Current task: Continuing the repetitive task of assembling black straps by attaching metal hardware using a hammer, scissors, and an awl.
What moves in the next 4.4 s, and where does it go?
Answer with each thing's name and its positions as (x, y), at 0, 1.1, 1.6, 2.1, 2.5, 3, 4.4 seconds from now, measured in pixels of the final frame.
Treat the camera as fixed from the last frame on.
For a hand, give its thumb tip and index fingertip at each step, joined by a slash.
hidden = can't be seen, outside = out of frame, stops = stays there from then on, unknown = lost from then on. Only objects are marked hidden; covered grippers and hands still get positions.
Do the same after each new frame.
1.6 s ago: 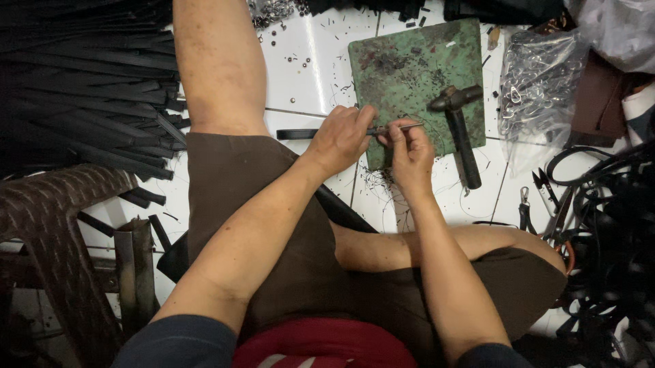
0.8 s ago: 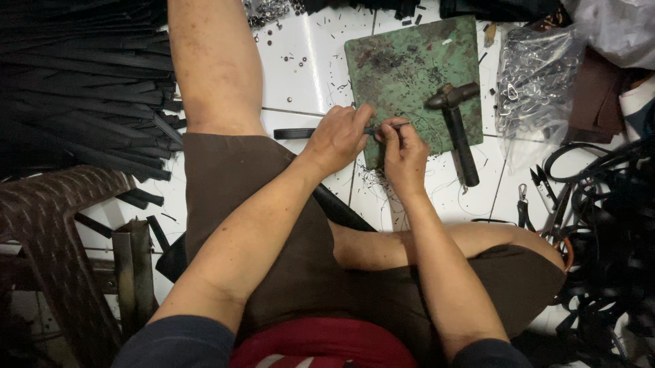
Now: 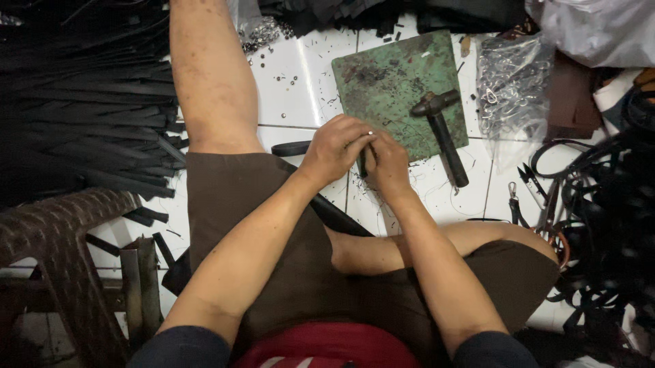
black-handled hammer: (441, 131) (410, 148) (433, 120) (434, 127) stops
thin metal awl punch: (368, 135) (362, 139) (361, 141) (370, 143) (404, 117) (399, 126) (399, 126)
orange-handled scissors: (549, 225) (549, 225) (549, 225) (549, 225) (549, 225) (549, 225) (378, 209)
black strap loop with clasp: (305, 148) (306, 148) (307, 151) (310, 151) (308, 151) (320, 146) (327, 151)
left hand: (373, 137)/(375, 132) (359, 145)/(362, 147) (362, 142)/(363, 140) (357, 146)/(355, 146) (359, 145)/(358, 140) (359, 149)/(361, 144) (349, 154)/(355, 145)
right hand: (364, 140)/(363, 139) (415, 176)/(414, 145) (432, 135)/(437, 115) (370, 147)/(363, 144) (414, 141)/(408, 127) (475, 174)/(483, 163) (381, 219)/(365, 209)

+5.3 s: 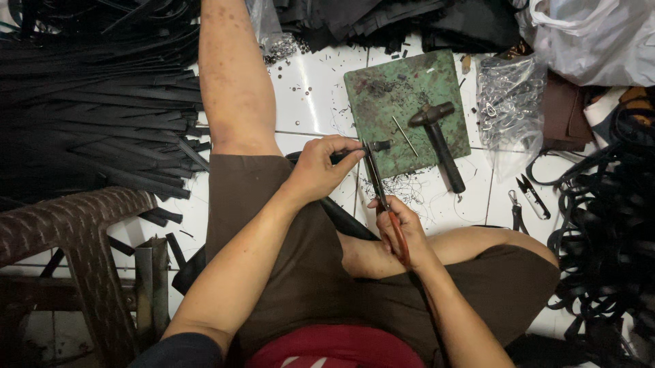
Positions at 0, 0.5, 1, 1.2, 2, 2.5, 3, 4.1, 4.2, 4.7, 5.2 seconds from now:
orange-handled scissors: (385, 206) (539, 191) (541, 203) (560, 214) stops
black strap loop with clasp: (338, 154) (336, 151) (346, 153) (366, 165) (361, 188) (216, 55) outside hidden hidden hidden hidden
black strap strip: hidden hidden hidden hidden hidden hidden hidden (187, 139) (187, 139) (181, 146) (275, 236)
left hand: (360, 154)/(364, 147) (358, 144)/(351, 145) (376, 154)/(364, 156) (398, 166)/(390, 172) (372, 205)/(354, 210) (61, 47)/(59, 61) outside (179, 112)/(171, 99) (182, 110)/(175, 99) (202, 127)/(208, 142) (374, 223)/(376, 225)
right hand: (380, 214)/(371, 208) (519, 192)/(535, 179) (537, 212)/(548, 202) (489, 178)/(482, 171) (397, 174)/(395, 185) (340, 56)/(342, 66) outside (398, 195)/(394, 190) (394, 196)/(391, 193) (384, 194)/(379, 190) (372, 212)/(376, 196)

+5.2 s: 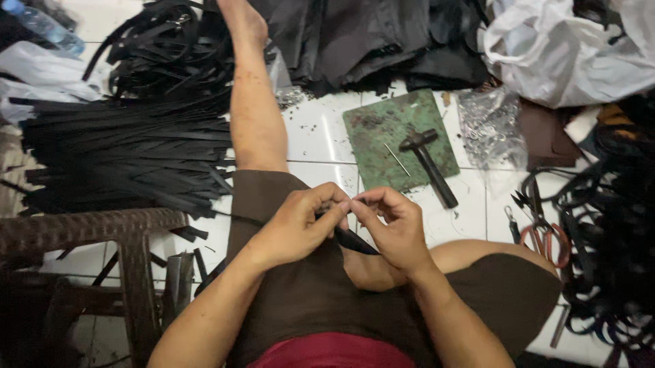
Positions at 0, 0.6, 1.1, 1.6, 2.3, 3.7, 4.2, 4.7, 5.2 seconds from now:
small thread snips: (524, 206) (524, 206) (525, 207) (492, 212) (397, 226) (431, 216) (472, 190) (483, 217) (478, 216)
black strap strip: (271, 223) (306, 194) (297, 193) (265, 206) (298, 218) (280, 225) (288, 225) (296, 221) (297, 220)
left hand: (346, 207)/(350, 210) (339, 197)/(344, 197) (331, 189)/(335, 193) (319, 190)/(324, 195) (350, 218)/(359, 219) (362, 214)/(374, 204) (364, 216)/(369, 199) (367, 212)/(365, 195) (365, 204)/(369, 203)
right hand: (353, 208)/(357, 196) (518, 229)/(528, 225) (518, 222)/(527, 220) (552, 180)/(550, 179) (396, 243)/(392, 220) (427, 230)/(416, 219) (467, 199)/(471, 198) (478, 217)/(486, 219) (500, 167)/(503, 163)

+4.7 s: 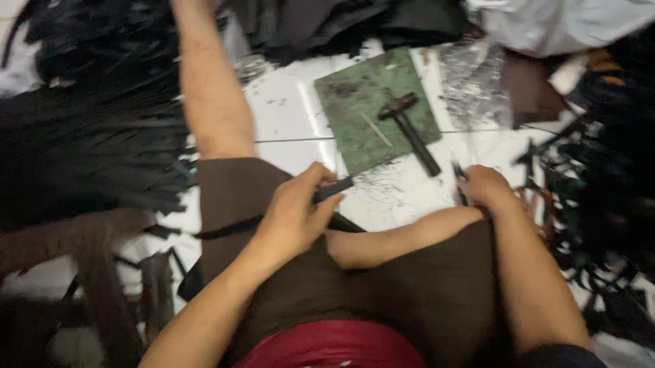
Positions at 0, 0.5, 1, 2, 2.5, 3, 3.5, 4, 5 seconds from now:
black strap strip: (261, 220) (261, 219) (261, 222) (239, 226) (246, 227) (241, 230) (245, 231) (248, 233) (250, 226)
metal swivel clasp: hidden (479, 123) (474, 125) (358, 192) (360, 202) (335, 207) (347, 207) (353, 214) (373, 198)
left hand: (338, 200)/(334, 181) (335, 192)/(339, 188) (339, 200)/(342, 202) (326, 203)/(338, 202) (335, 206)/(347, 208) (342, 216)/(347, 219) (345, 215)/(350, 217) (344, 204)/(334, 202) (339, 207)/(344, 201)
right hand: (456, 181)/(464, 181) (476, 127)/(479, 122) (477, 132)/(479, 121) (367, 191)/(361, 195) (361, 200)/(355, 206) (358, 206)/(352, 201) (355, 204)/(349, 203) (350, 199)/(338, 202) (349, 201)/(346, 201)

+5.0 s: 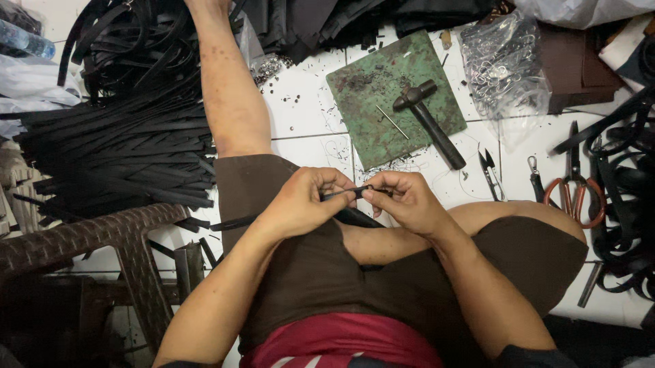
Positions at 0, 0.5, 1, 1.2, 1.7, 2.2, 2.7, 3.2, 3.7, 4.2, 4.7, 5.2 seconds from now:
black strap strip: (266, 217) (269, 216) (273, 159) (277, 144) (304, 162) (310, 162) (310, 161) (307, 160) (307, 164) (308, 163) stops
metal swivel clasp: (390, 191) (394, 190) (394, 150) (384, 147) stops
left hand: (352, 200)/(358, 194) (346, 200)/(350, 195) (184, 167)/(188, 158) (218, 136)/(221, 126) (350, 143)/(346, 142) (359, 147)/(353, 147) (359, 147)/(353, 146) (357, 136)/(357, 136) (359, 149)/(360, 144) (357, 148)/(360, 142) (362, 151)/(364, 149) (363, 152)/(364, 153)
right hand: (365, 194)/(361, 194) (369, 190)/(367, 190) (376, 149)/(381, 156) (368, 146)/(374, 151) (368, 148)/(375, 146) (374, 149)/(376, 146) stops

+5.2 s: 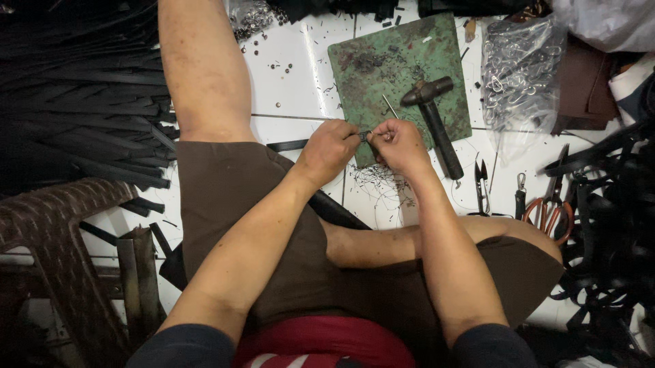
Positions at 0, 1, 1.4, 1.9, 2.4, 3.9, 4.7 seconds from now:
black-handled hammer: (434, 120) (434, 120) (434, 120) (434, 120) (434, 120) (387, 161) (450, 110)
thin metal awl punch: (392, 109) (420, 138) (418, 119) (385, 130) (379, 131) (366, 136) (353, 131)
metal swivel clasp: (386, 136) (375, 134) (375, 134) (371, 135) (369, 136) hidden (377, 134)
left hand: (357, 141)/(357, 142) (361, 144)/(357, 145) (358, 143)/(358, 143) (357, 144)/(358, 142) (356, 142)/(354, 127) (361, 143)/(364, 142) (356, 138)/(356, 127)
right hand: (371, 139)/(371, 136) (412, 142)/(412, 138) (415, 117)/(410, 118) (385, 127)/(385, 127) (382, 128)/(380, 129) (395, 169)/(393, 143) (449, 119)/(454, 97)

